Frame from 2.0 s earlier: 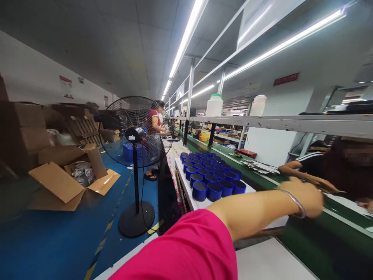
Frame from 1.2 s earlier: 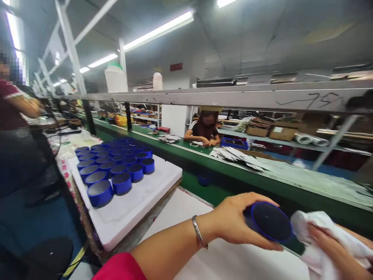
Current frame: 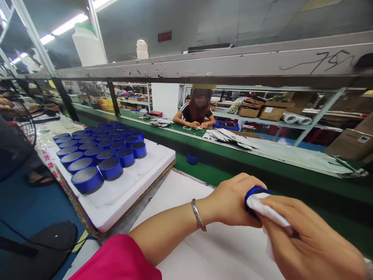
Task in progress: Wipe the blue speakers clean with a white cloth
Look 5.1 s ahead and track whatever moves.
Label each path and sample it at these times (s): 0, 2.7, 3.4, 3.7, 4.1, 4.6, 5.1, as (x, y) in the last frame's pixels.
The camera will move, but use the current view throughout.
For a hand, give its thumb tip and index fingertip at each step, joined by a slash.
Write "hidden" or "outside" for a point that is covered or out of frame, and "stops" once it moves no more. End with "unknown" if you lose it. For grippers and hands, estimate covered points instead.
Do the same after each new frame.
blue round speaker: (258, 202) (264, 198) (258, 192) (254, 188) (263, 193) (261, 198) (253, 193)
white cloth: (269, 216) (296, 210) (289, 209) (285, 208) (298, 213) (289, 213) (289, 212)
left hand: (263, 227)/(265, 197) (269, 194)/(265, 183) (260, 182)/(261, 176) (265, 182)/(258, 175) (261, 183)/(263, 179) (258, 182)/(264, 182) (251, 168)/(261, 183)
right hand: (273, 210)/(261, 204) (291, 200)/(286, 194) unknown

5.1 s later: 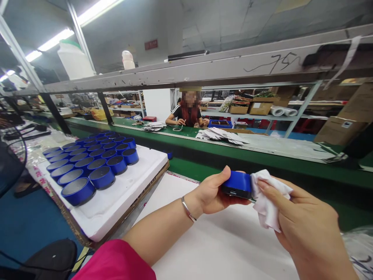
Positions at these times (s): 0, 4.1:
blue round speaker: (131, 156) (253, 202)
left hand: (233, 162)/(245, 175) (261, 225)/(258, 191)
right hand: (254, 179)/(260, 175) (263, 193)/(254, 187)

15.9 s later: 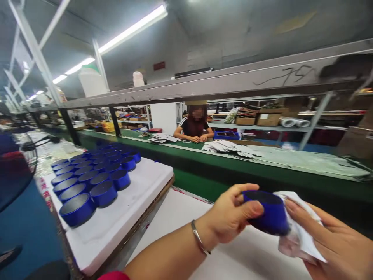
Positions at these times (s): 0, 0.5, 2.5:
blue round speaker: (266, 212) (269, 214) (257, 206)
white cloth: (299, 228) (297, 226) (292, 218)
left hand: (272, 212)/(261, 189) (262, 194)/(261, 190) (246, 209)/(261, 188)
right hand: (285, 195)/(285, 196) (276, 197)/(275, 202) (280, 201)/(281, 199)

